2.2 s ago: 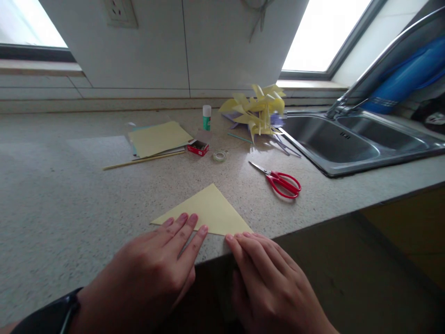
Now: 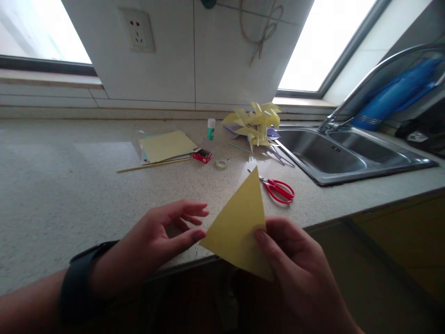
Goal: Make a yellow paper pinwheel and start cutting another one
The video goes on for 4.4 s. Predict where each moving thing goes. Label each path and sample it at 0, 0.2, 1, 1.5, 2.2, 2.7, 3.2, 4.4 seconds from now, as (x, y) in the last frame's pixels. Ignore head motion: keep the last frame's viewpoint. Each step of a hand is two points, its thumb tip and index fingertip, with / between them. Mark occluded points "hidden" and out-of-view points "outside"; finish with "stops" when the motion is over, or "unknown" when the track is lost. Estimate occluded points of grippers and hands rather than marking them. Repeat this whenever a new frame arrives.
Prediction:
folded yellow paper triangle: (242, 227) (235, 225) (231, 226) (224, 219) (212, 262) (216, 261) (213, 261) (222, 266)
left hand: (199, 226)/(207, 210) (205, 226)/(206, 235) (205, 224)/(206, 233) (201, 212)/(198, 225) (208, 228)/(212, 228) (214, 258)/(221, 256) (214, 257)/(225, 254) (219, 289)/(223, 285)
right hand: (258, 234)/(251, 234) (243, 222)/(243, 221) (239, 222)/(239, 217) (246, 228)/(248, 210) (236, 280)/(226, 283) (244, 262)/(235, 268) (232, 254)/(229, 247) (227, 241)/(228, 256)

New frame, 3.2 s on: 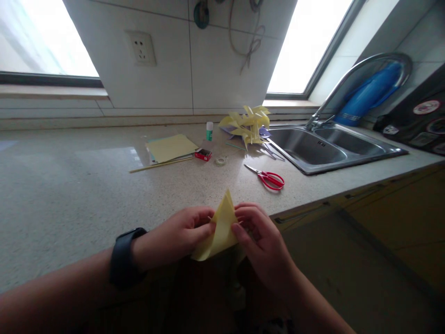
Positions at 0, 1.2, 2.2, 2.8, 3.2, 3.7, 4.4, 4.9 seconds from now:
folded yellow paper triangle: (221, 232) (228, 234) (216, 262) (216, 264) (215, 262) (215, 261) (215, 259) (225, 238)
left hand: (222, 228)/(229, 228) (227, 248)/(230, 249) (219, 225)/(219, 228) (219, 224)/(219, 227) (219, 223)/(218, 227) (218, 222)/(219, 226) (217, 220)/(217, 225) (209, 205)/(209, 211)
right hand: (235, 224)/(232, 220) (231, 214)/(232, 227) (221, 233)/(225, 245) (219, 234)/(223, 248) (219, 233)/(223, 247) (219, 232)/(223, 244) (219, 236)/(223, 246) (229, 223)/(230, 236)

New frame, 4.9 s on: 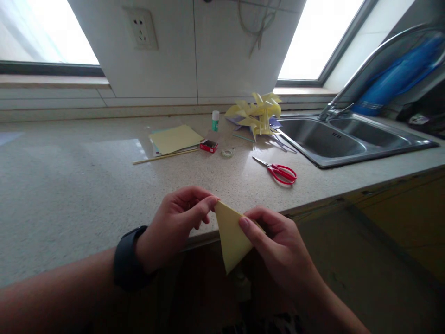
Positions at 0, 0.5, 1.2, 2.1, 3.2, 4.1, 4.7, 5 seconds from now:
folded yellow paper triangle: (234, 235) (237, 232) (242, 238) (241, 254) (246, 235) (246, 239) (241, 250) (245, 241)
left hand: (217, 200)/(217, 206) (215, 200)/(215, 207) (218, 204)/(215, 212) (231, 232)/(230, 242) (226, 223)/(227, 231) (226, 230)/(230, 237) (228, 241)/(232, 248) (225, 235)/(231, 241)
right hand: (239, 219)/(240, 233) (242, 214)/(242, 226) (242, 215)/(243, 229) (260, 253)/(260, 252) (255, 225)/(251, 226) (263, 234)/(261, 232) (263, 241)/(263, 245) (267, 233)/(267, 236)

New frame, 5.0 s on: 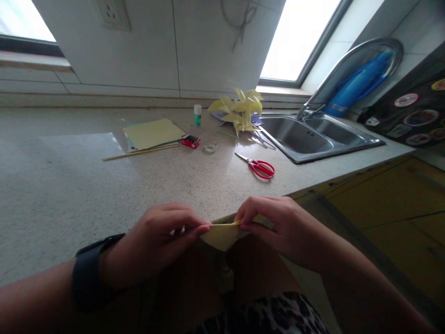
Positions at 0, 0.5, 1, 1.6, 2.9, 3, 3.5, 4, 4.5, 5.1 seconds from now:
folded yellow paper triangle: (222, 235) (226, 231) (224, 225) (221, 216) (222, 207) (222, 207) (231, 207) (233, 208) (221, 230) (208, 233)
left hand: (202, 230)/(208, 236) (199, 222)/(203, 227) (199, 215)/(202, 222) (199, 205)/(198, 216) (202, 203)/(204, 214) (203, 204)/(205, 210) (201, 219)/(210, 202) (202, 220)/(211, 206) (210, 227)/(212, 210) (205, 215)/(202, 225)
right hand: (243, 226)/(243, 228) (239, 217)/(242, 205) (233, 208)/(231, 221) (225, 214)/(219, 221) (228, 207)/(226, 218) (229, 207)/(227, 217) (239, 207)/(235, 216) (241, 209)/(236, 218) (232, 228)/(237, 240) (225, 220)/(231, 235)

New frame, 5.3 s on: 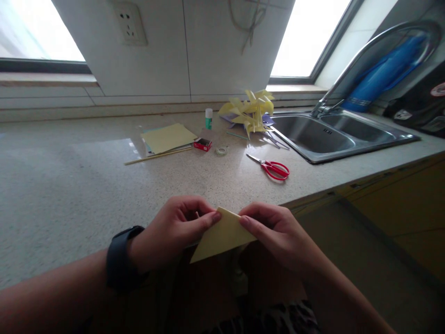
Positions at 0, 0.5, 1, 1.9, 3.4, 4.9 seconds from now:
folded yellow paper triangle: (223, 235) (220, 232) (220, 225) (222, 226) (234, 238) (223, 200)
left hand: (222, 216)/(217, 226) (220, 212)/(215, 224) (216, 207)/(212, 217) (217, 206)/(213, 216) (226, 225)/(223, 234) (225, 225)/(225, 234)
right hand: (236, 219)/(236, 230) (233, 213)/(239, 230) (242, 209)/(245, 226) (252, 206)/(259, 229) (235, 217)/(242, 235) (235, 214)/(235, 222)

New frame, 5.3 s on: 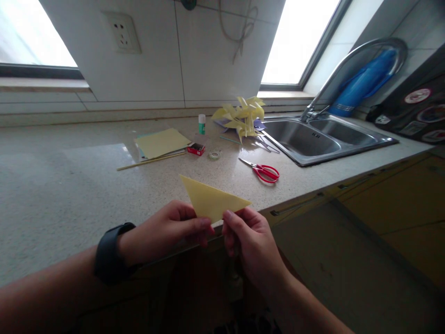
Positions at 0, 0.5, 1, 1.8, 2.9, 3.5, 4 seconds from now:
folded yellow paper triangle: (211, 201) (212, 200) (213, 199) (216, 205) (217, 201) (226, 211) (232, 207)
left hand: (213, 223)/(214, 235) (215, 223)/(212, 237) (214, 223)/(211, 238) (213, 221)/(209, 248) (204, 210)/(200, 230) (190, 189)/(190, 206) (209, 214)/(215, 225)
right hand: (224, 209)/(227, 225) (237, 204)/(237, 219) (229, 209)/(233, 223) (214, 218)/(211, 245) (205, 219)/(203, 237) (218, 230)/(223, 255) (221, 225)/(223, 253)

